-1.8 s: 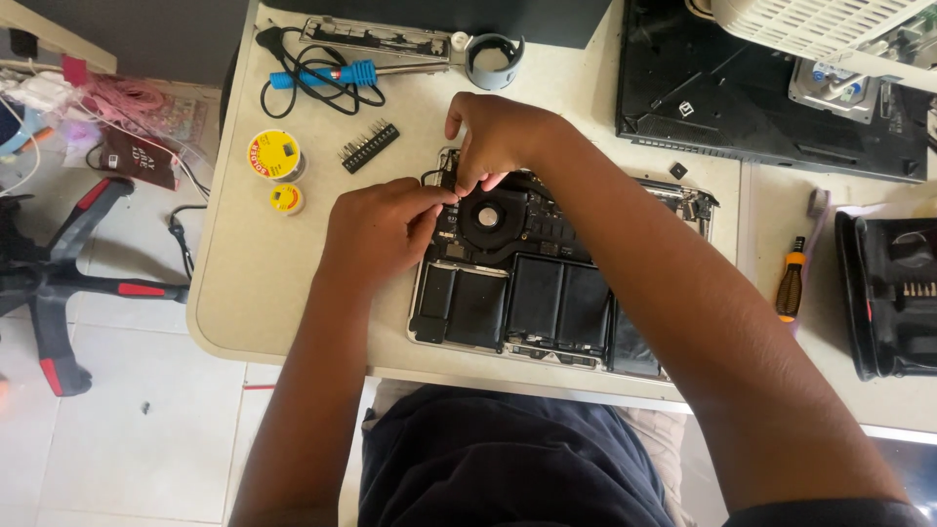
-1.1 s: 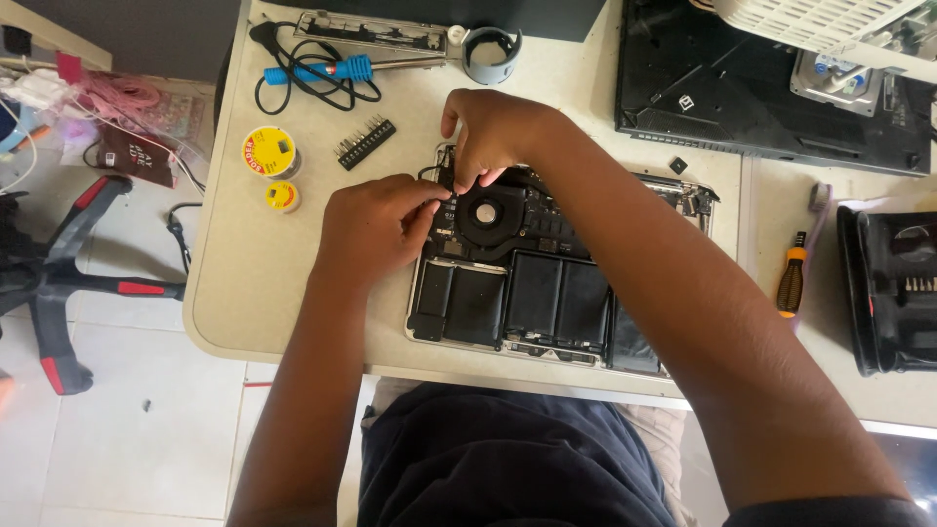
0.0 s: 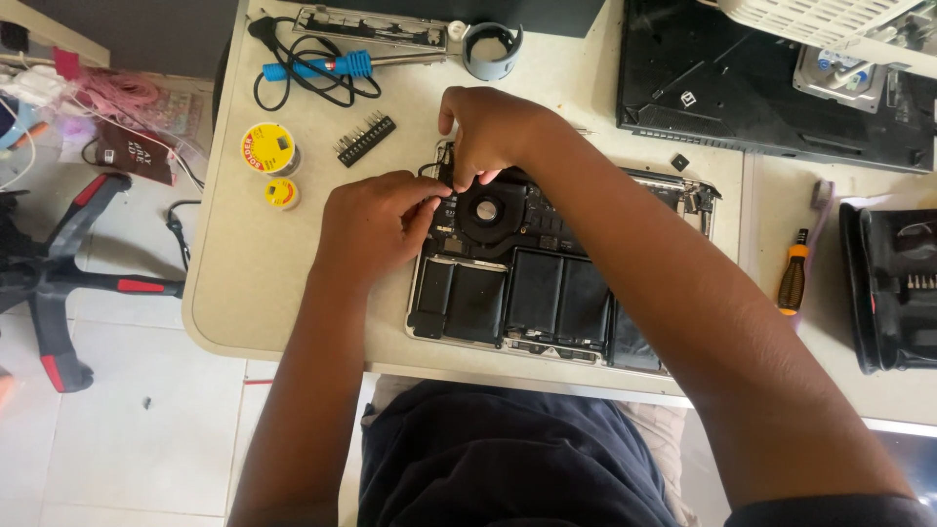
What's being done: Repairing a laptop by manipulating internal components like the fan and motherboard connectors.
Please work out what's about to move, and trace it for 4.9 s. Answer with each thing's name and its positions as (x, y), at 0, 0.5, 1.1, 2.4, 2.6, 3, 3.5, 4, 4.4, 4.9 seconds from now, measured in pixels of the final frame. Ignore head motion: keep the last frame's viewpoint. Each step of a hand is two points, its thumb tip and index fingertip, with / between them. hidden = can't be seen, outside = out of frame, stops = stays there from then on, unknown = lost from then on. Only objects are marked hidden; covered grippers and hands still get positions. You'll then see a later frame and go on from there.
left hand: (430, 198)/(446, 188) (434, 200)/(444, 192) (433, 199)/(444, 191) (431, 200)/(445, 191) (431, 201)/(444, 192) (440, 195)/(446, 187) (445, 188)/(448, 177) (446, 181)/(451, 181) stops
right hand: (459, 192)/(446, 136) (459, 191)/(449, 140) (457, 191)/(449, 141) (456, 186)/(449, 164) (455, 183)/(448, 169) (496, 187)/(491, 178) (494, 216)/(493, 192) (494, 224)/(488, 195) (496, 224)/(494, 194) (509, 212)/(520, 199)

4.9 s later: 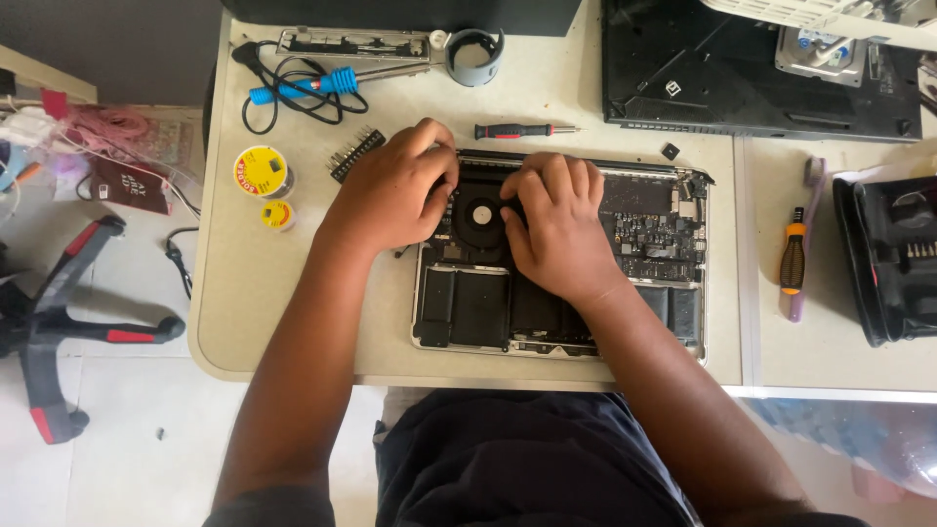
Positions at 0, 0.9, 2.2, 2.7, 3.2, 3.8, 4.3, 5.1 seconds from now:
left hand: (446, 191)/(439, 188) (447, 193)/(439, 189) (449, 194)/(445, 191) (447, 193)/(446, 190) (448, 192)/(448, 189) (439, 180)/(449, 171) (443, 190)/(451, 185) (446, 193)/(446, 191)
right hand: (505, 215)/(516, 201) (502, 210)/(501, 200) (489, 214)/(486, 209) (480, 220)/(472, 209) (485, 216)/(465, 210) (491, 213)/(478, 199) (491, 213)/(482, 198) (480, 211)/(471, 202)

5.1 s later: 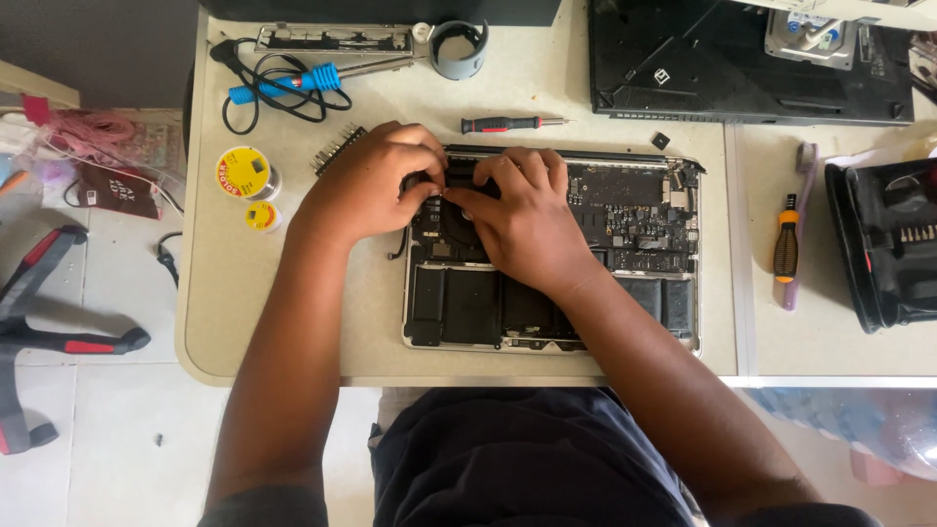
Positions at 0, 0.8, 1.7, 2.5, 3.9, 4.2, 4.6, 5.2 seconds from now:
right hand: (468, 208)/(459, 199) (468, 211)/(455, 201) (469, 211)/(457, 197) (450, 195)/(446, 187) (431, 194)/(438, 180) (433, 196)/(436, 181) (434, 188)/(437, 176) (432, 191)/(442, 186)

